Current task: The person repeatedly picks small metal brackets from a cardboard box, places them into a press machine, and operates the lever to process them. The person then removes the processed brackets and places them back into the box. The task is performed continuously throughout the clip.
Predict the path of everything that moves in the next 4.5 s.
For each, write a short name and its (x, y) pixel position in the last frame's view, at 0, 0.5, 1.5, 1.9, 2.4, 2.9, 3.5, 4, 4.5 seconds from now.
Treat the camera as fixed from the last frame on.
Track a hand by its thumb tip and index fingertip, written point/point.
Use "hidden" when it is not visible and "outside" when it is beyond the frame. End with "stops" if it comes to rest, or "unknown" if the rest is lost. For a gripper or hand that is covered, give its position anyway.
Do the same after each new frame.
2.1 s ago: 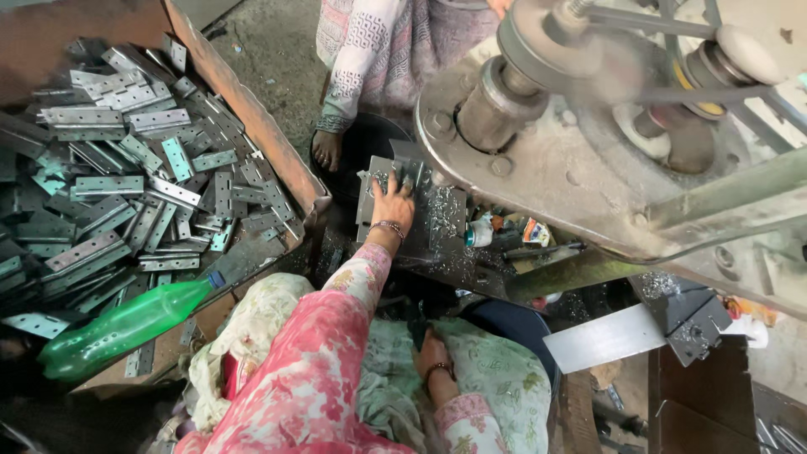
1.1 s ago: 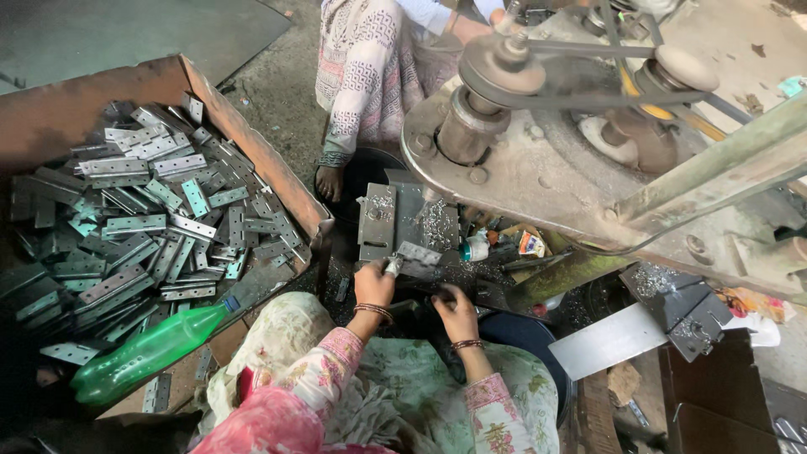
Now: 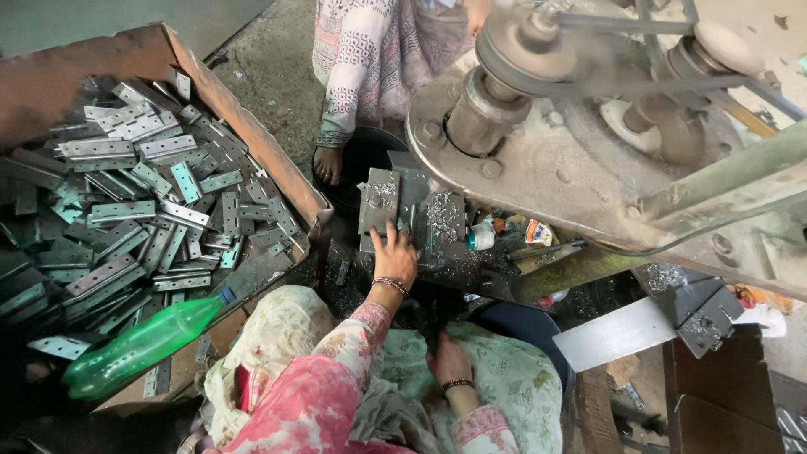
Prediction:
green plastic bottle: (145, 343) (145, 343) (145, 343) (145, 343) (145, 343) (145, 343) (136, 345) (17, 390) (13, 373)
press lever with dark grip: (431, 333) (433, 328) (428, 337) (431, 337) (441, 325) (435, 333) (453, 305) (451, 307) (447, 309)
metal hinge bracket: (412, 224) (412, 221) (414, 211) (417, 196) (419, 188) (421, 186) (411, 189) stops
left hand: (415, 253)/(405, 246) (415, 254)/(407, 250) (406, 240)/(402, 235) (412, 224)/(408, 215) (416, 212)/(412, 203) (414, 229)/(410, 221) (238, 285)/(238, 268) (59, 325)/(9, 290) outside
right hand: (434, 350)/(445, 328) (430, 344)/(444, 331) (429, 346)/(441, 328) (427, 346)/(442, 327) (426, 352)/(441, 334) (429, 349)/(444, 326) (457, 328)/(470, 302) (452, 329)/(466, 303) (446, 331)/(462, 303)

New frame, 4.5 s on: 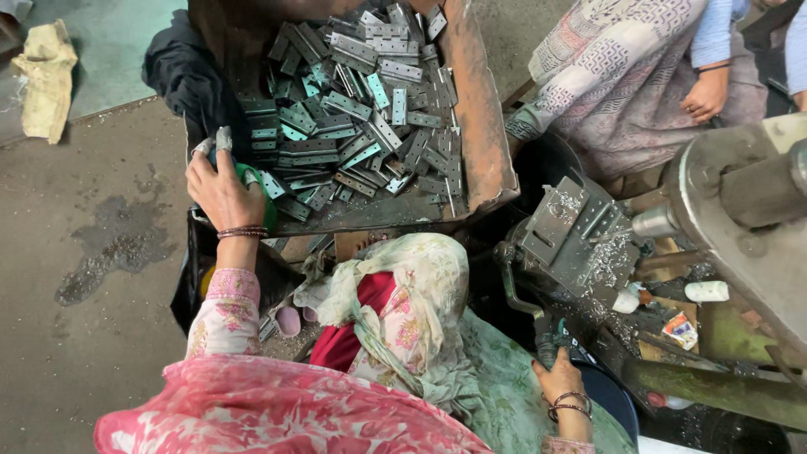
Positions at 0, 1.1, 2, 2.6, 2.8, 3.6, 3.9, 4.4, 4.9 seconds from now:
green plastic bottle: (250, 192) (249, 210) stops
press lever with dark grip: (546, 346) (551, 357) (538, 346) (534, 348) (531, 350) (521, 354) (528, 351) (523, 352) (522, 355)
metal hinge bracket: hidden hidden (489, 193) (548, 257) (552, 253) (572, 238) (577, 230) (581, 228) (593, 218)
left hand: (245, 180)/(225, 147) (319, 160)/(320, 140) (495, 203)/(492, 180) (541, 284)/(548, 265) (547, 276)/(540, 262) (552, 260)/(554, 247) (554, 258)/(553, 246) (564, 248)/(562, 238) (580, 235)/(577, 222)
right hand: (533, 363)/(560, 349) (537, 383)/(568, 366) (516, 367)/(538, 357) (511, 367)/(534, 352) (506, 369)/(529, 354) (505, 365)/(526, 354) (506, 365)/(524, 355) (504, 357)/(526, 352) (507, 364)/(527, 352)

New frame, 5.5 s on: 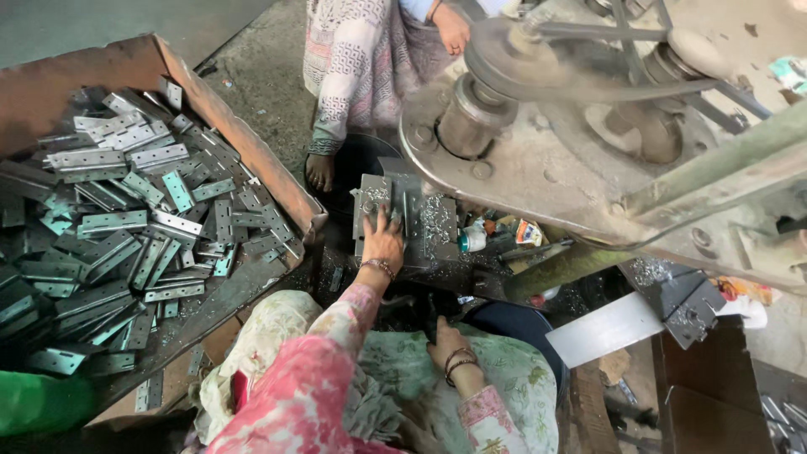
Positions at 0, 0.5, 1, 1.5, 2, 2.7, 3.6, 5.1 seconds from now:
press lever with dark grip: (430, 323) (428, 319) (442, 347) (427, 313) (422, 340) (428, 338) (433, 328) (445, 307)
metal hinge bracket: (405, 212) (403, 254) (423, 244) (403, 240) (401, 223) (407, 215) (405, 204) (404, 192)
left hand: (403, 241)/(397, 229) (396, 278)/(399, 263) (396, 248)/(396, 232) (404, 267)/(396, 255) (402, 257)/(394, 250) (405, 245)/(397, 238) (406, 233)/(400, 227) (285, 236)/(282, 219)
right hand: (429, 347)/(439, 327) (421, 326)/(438, 302) (438, 259)/(449, 249) (420, 307)/(425, 288) (416, 356)/(430, 335) (425, 351)/(439, 328) (421, 355)/(436, 331) (450, 335)/(462, 311)

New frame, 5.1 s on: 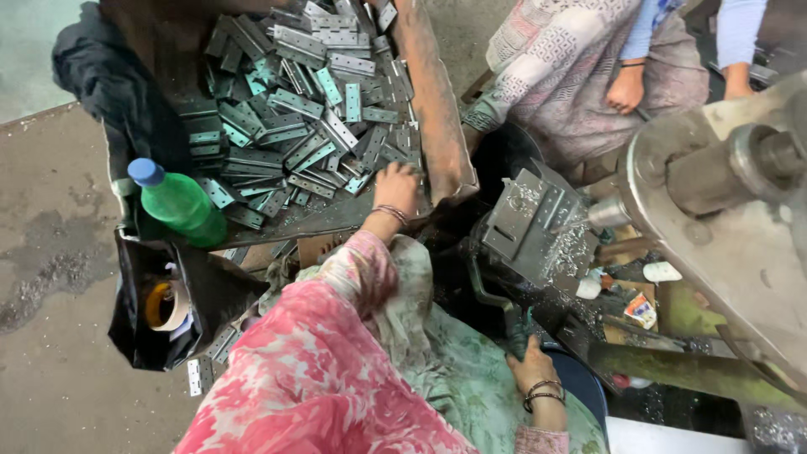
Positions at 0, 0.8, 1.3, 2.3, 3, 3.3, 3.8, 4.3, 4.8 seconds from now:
press lever with dark grip: (518, 333) (519, 338) (501, 333) (501, 336) (486, 345) (492, 345) (486, 348) (488, 347) (493, 344)
metal hinge bracket: hidden (277, 189) (395, 174) (516, 255) (526, 238) (526, 238) (533, 230) (540, 220) (540, 219)
left hand: (419, 191)/(423, 175) (289, 199)/(288, 190) (394, 181)/(401, 158) (507, 288)/(509, 277) (514, 267)/(525, 250) (510, 262)/(511, 250) (515, 253)/(514, 242) (522, 240)/(519, 232) (524, 242)/(516, 232)
right hand: (508, 360)/(530, 345) (509, 362)/(534, 345) (491, 353)/(513, 341) (489, 355)/(507, 340) (466, 354)/(497, 342) (474, 356)/(495, 344) (478, 354)/(499, 346) stops

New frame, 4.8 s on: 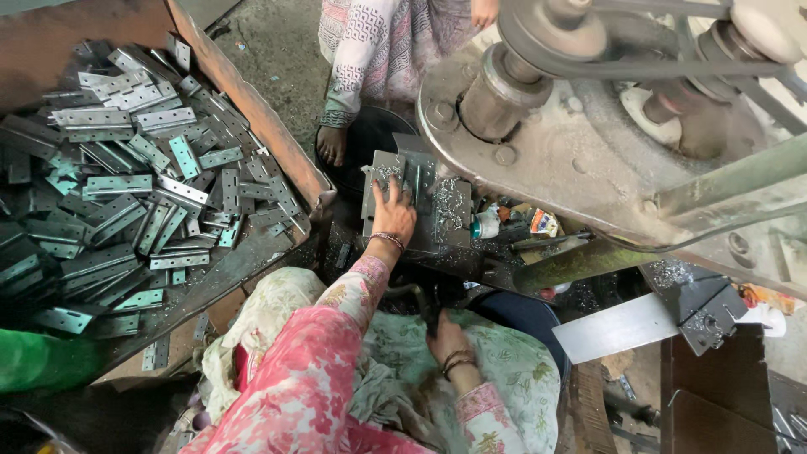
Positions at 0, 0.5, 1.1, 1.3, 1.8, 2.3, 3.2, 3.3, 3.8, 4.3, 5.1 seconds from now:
press lever with dark grip: (431, 315) (433, 314) (427, 322) (433, 308) (433, 307) (450, 330) (426, 321) (425, 322) (427, 321) (436, 310) (427, 324)
metal hinge bracket: (419, 184) (420, 178) (422, 173) (417, 190) (410, 237) (452, 225) (415, 204) (414, 206) (416, 194) (417, 185) (420, 172)
left hand: (414, 211)/(405, 204) (415, 204)/(411, 197) (415, 194)/(412, 186) (411, 213)/(408, 201) (402, 260)/(405, 243) (420, 228)/(420, 214) (416, 235)/(406, 225) (413, 237)/(405, 228) (414, 221)/(410, 210) (412, 213)/(408, 205) (418, 198)/(413, 193)
right hand: (427, 329)/(440, 312) (423, 339)/(438, 316) (419, 336)/(438, 310) (427, 329)/(441, 307) (425, 323)/(442, 303) (461, 236)/(470, 229) (419, 336)/(439, 314) (419, 334)/(435, 315) (428, 328)/(442, 309) (424, 339)/(439, 318) (423, 331)/(437, 316)

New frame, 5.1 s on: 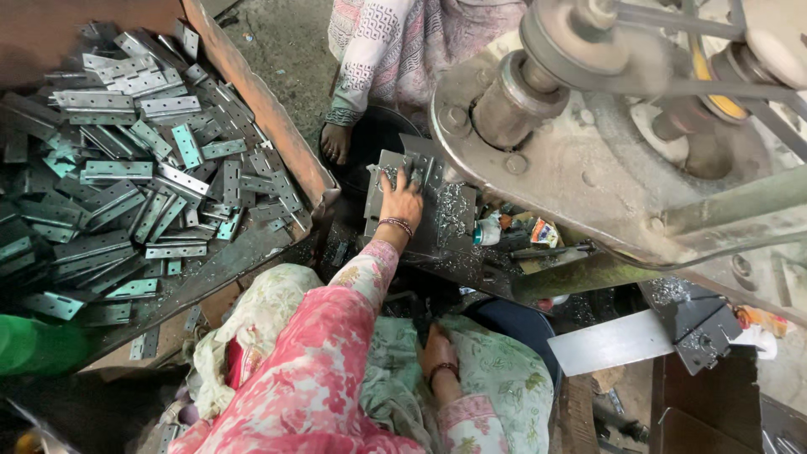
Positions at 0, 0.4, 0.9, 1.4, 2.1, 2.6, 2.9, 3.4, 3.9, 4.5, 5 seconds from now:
press lever with dark grip: (424, 328) (430, 317) (446, 306) (456, 311) (445, 309) (431, 311) (429, 312) stops
metal hinge bracket: hidden hidden hidden hidden (225, 226) (412, 223) (413, 225) (417, 224) (417, 213) stops
left hand: (421, 201)/(416, 196) (414, 223)/(413, 212) (204, 257)/(201, 246) (126, 244)/(118, 227) (227, 235)/(214, 228) (416, 251)/(409, 217) (404, 263)/(411, 246) (416, 251)/(407, 237) (419, 244)/(409, 237) (411, 236)/(404, 230) (413, 237)/(406, 228)
right hand: (418, 335)/(433, 320) (424, 333)/(441, 313) (449, 328)/(466, 306) (459, 334)/(476, 305) (445, 333)/(462, 307) (427, 332)/(442, 314) (425, 334)/(437, 314) stops

